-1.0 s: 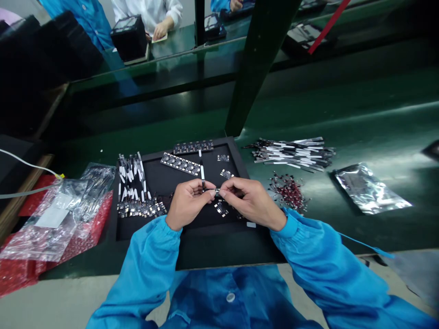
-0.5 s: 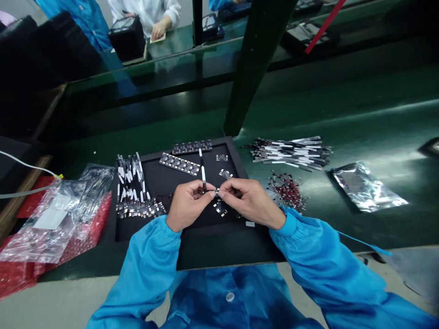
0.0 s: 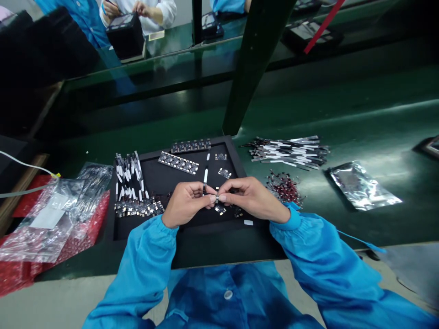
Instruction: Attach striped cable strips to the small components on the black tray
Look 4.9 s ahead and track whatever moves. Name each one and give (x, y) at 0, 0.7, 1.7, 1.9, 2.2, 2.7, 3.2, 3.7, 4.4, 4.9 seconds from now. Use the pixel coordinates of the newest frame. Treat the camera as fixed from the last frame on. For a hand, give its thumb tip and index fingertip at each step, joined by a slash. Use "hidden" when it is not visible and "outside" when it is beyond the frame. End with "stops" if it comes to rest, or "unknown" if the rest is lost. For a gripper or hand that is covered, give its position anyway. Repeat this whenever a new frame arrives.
striped cable with small circuit board: (206, 175) (193, 178) hidden hidden hidden hidden hidden hidden hidden hidden
small circuit board: (220, 209) (220, 209) (220, 209) (221, 205) (221, 205) (224, 194) (217, 193) (216, 191) (218, 191) (219, 190)
black and white striped cable strip: hidden hidden hidden hidden hidden (284, 151) (301, 142) (250, 174) (234, 188) (236, 187)
left hand: (220, 197)/(218, 196) (202, 200)/(201, 198) (220, 207)/(214, 200) (219, 207)/(215, 203) (220, 209)/(219, 205) (226, 192)/(219, 183) (222, 190)/(219, 181) (217, 189)/(218, 181) (220, 190)/(220, 187) (221, 190)/(222, 187)
right hand: (217, 197)/(218, 200) (218, 193)/(216, 188) (300, 161)/(296, 163) (300, 163)/(294, 164) (286, 159)/(281, 160) (269, 158)/(268, 161) (306, 144)/(304, 145) (245, 175)/(238, 172) (223, 188)/(226, 192) (225, 187)/(228, 190)

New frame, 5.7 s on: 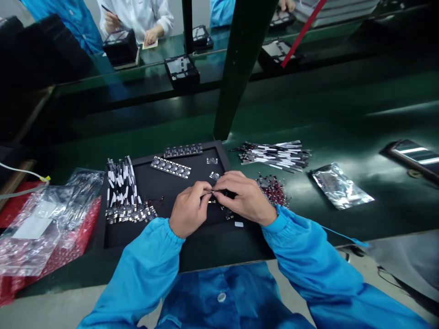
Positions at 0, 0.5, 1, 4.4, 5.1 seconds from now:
small circuit board: (211, 195) (215, 192) (214, 180) (209, 180) (209, 193)
black and white striped cable strip: (226, 193) (228, 195) (230, 182) hidden (197, 174)
left hand: (209, 195)/(213, 191) (209, 197)/(218, 181) (208, 189)/(210, 176) (207, 179)/(196, 172) (211, 192)/(205, 186)
right hand: (217, 192)/(213, 194) (219, 194)/(219, 200) (229, 183)/(226, 173) (217, 180)/(217, 180) (216, 193)/(215, 196)

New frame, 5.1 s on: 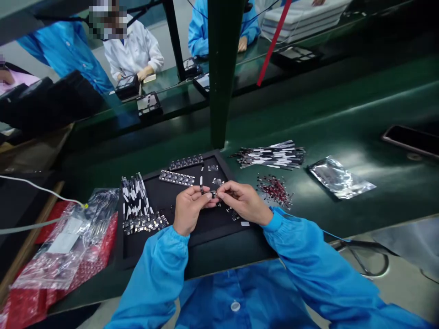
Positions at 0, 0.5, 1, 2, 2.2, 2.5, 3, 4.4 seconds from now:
small circuit board: (213, 195) (217, 201) (217, 203) (218, 197) stops
black and white striped cable strip: (201, 179) (203, 184) (204, 188) (208, 181) stops
left hand: (214, 193)/(209, 190) (217, 199)/(213, 197) (219, 205)/(215, 199) (219, 199)/(217, 194) stops

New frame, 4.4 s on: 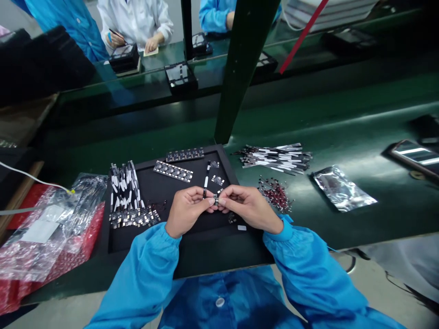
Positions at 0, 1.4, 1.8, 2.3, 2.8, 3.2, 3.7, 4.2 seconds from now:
small circuit board: (216, 199) (220, 206) (220, 206) (219, 204) (219, 203) (216, 204) (174, 212) hidden
black and white striped cable strip: (206, 180) (209, 183) (209, 183) (209, 182) (206, 183) (205, 181) (172, 189) (128, 196)
left hand: (218, 199)/(213, 196) (221, 204)/(217, 197) (221, 204)/(217, 197) (221, 203)/(217, 197) (222, 203)/(218, 196) (220, 202)/(216, 195) (178, 211)/(176, 198) (142, 215)/(136, 202)
right hand: (218, 200)/(219, 203) (220, 206)/(219, 207) (221, 206)/(219, 207) (220, 204)/(219, 207) (220, 204)/(219, 206) (218, 205)/(219, 206) (218, 202)/(218, 198) (238, 190)/(236, 190)

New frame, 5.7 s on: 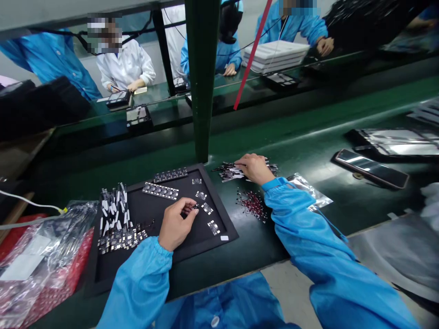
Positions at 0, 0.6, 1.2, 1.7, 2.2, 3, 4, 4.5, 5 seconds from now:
black and white striped cable strip: hidden hidden hidden (245, 167) (250, 161) (213, 207) stops
right hand: (238, 165)/(235, 165) (241, 160)/(239, 162) (241, 165)/(238, 165) (240, 168)/(236, 169) (248, 158)/(244, 160) (208, 208)/(204, 198) (209, 210)/(201, 203) (209, 210)/(201, 205) (209, 213)/(202, 210)

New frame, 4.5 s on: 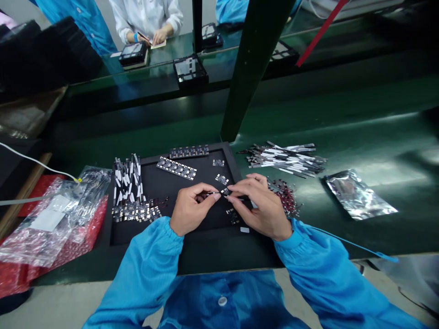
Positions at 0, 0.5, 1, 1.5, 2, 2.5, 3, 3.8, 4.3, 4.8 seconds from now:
small circuit board: (224, 193) (222, 194) (221, 199) (224, 195) (220, 195) (222, 195) (223, 196) (225, 196) (201, 186) (204, 182)
black and white striped cable strip: (241, 196) (239, 198) (234, 203) (239, 199) (238, 199) (240, 199) (241, 200) (240, 204) (214, 180) (192, 145)
left hand: (220, 195)/(219, 194) (219, 195)/(222, 197) (224, 203)/(227, 205) (221, 199)/(227, 198) (220, 198)/(219, 195) (220, 199)/(221, 198) (219, 198)/(224, 199) (220, 203)/(228, 206) (212, 188)/(207, 180) (206, 182)/(200, 179)
right hand: (232, 197)/(225, 191) (232, 201)/(226, 196) (226, 212)/(223, 204) (227, 198)/(224, 197) (226, 198)/(224, 197) (228, 198)/(226, 199) (228, 198)/(227, 201) (230, 201)/(228, 209) (289, 170)/(284, 165) (297, 181)/(294, 185)

